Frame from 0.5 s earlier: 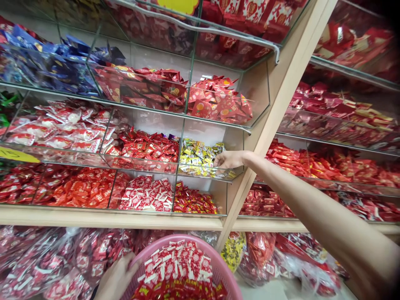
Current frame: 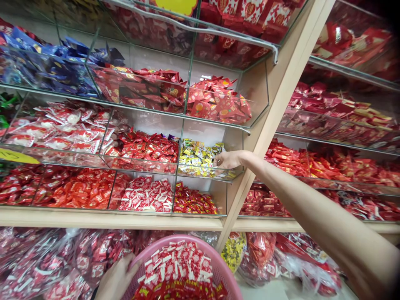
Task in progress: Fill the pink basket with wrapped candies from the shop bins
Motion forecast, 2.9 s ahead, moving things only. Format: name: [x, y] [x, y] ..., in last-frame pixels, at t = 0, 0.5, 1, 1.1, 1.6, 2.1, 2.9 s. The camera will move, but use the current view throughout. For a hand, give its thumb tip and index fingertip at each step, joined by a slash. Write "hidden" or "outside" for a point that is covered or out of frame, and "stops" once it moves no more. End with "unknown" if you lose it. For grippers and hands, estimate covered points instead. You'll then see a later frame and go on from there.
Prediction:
right hand: [215, 178]/[217, 171] [212, 179]/[217, 171] [210, 176]/[216, 170] [210, 175]/[216, 171] [207, 172]/[215, 173] [215, 174]/[216, 175] [210, 175]/[212, 172]

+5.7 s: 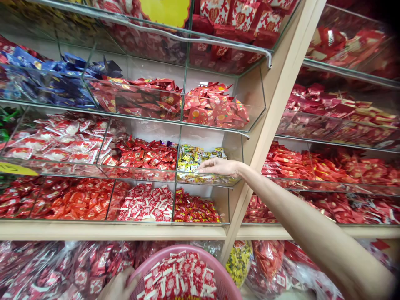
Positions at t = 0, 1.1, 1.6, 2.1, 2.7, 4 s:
pink plastic basket with candies: [179, 294] outside outside stops
left hand: [137, 274]/[136, 276] [145, 274]/[139, 285] [145, 274]/[138, 287] [143, 275]/[137, 287] [144, 275]/[136, 289] [145, 274]/[138, 286]
right hand: [199, 172]/[198, 174] outside outside outside outside outside

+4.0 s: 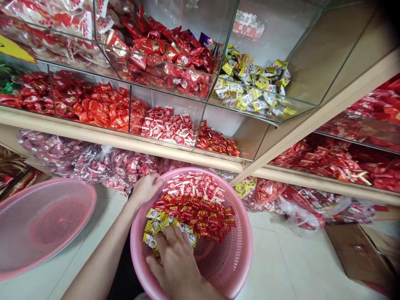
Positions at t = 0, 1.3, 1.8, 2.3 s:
pink plastic basket with candies: [191, 236] [191, 235] [189, 228] [189, 208]
right hand: [149, 259]/[153, 247] [166, 225]/[156, 216] [166, 208]/[170, 216] [262, 96]/[249, 94]

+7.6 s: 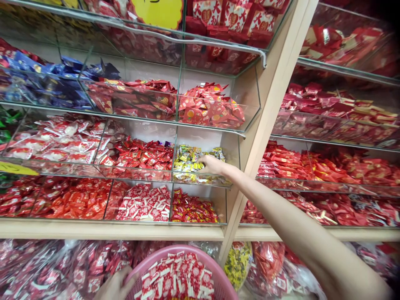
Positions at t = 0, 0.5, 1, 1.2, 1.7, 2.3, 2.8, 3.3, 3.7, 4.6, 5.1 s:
pink plastic basket with candies: [175, 294] outside outside outside outside outside outside stops
handful of yellow-and-white wrapped candies: [199, 164] [206, 156] [201, 190] [178, 266] outside hidden hidden hidden hidden hidden hidden
left hand: [135, 273]/[133, 281] [138, 273]/[134, 282] [140, 274]/[133, 286] [141, 273]/[134, 284] [139, 276]/[131, 288] stops
right hand: [198, 173]/[200, 170] [200, 161]/[202, 159] [192, 195]/[190, 187] [172, 279]/[166, 266] outside outside outside outside outside outside outside

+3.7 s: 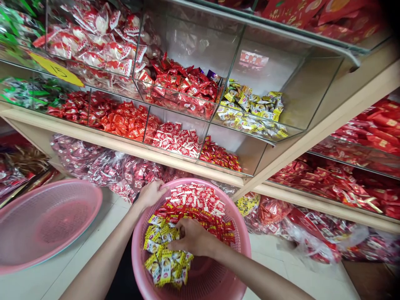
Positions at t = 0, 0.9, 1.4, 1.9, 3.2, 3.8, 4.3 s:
right hand: [169, 252]/[175, 238] [171, 256]/[169, 237] [178, 250]/[182, 247] [179, 245]/[185, 244] [182, 251]/[182, 236] [183, 237]/[182, 229] [171, 236]/[175, 221]

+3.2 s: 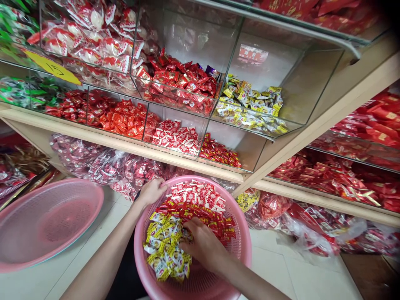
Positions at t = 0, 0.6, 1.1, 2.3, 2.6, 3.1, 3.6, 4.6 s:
pink plastic basket with candies: [193, 243] [193, 243] [192, 243] [193, 243] [192, 243] [189, 231] [190, 213] [190, 231]
right hand: [183, 246]/[183, 232] [184, 233]/[183, 225] [172, 232]/[176, 217] [164, 242]/[162, 217] [162, 245]/[160, 222] [154, 238]/[156, 216] [225, 134]/[220, 128] [257, 89]/[254, 89]

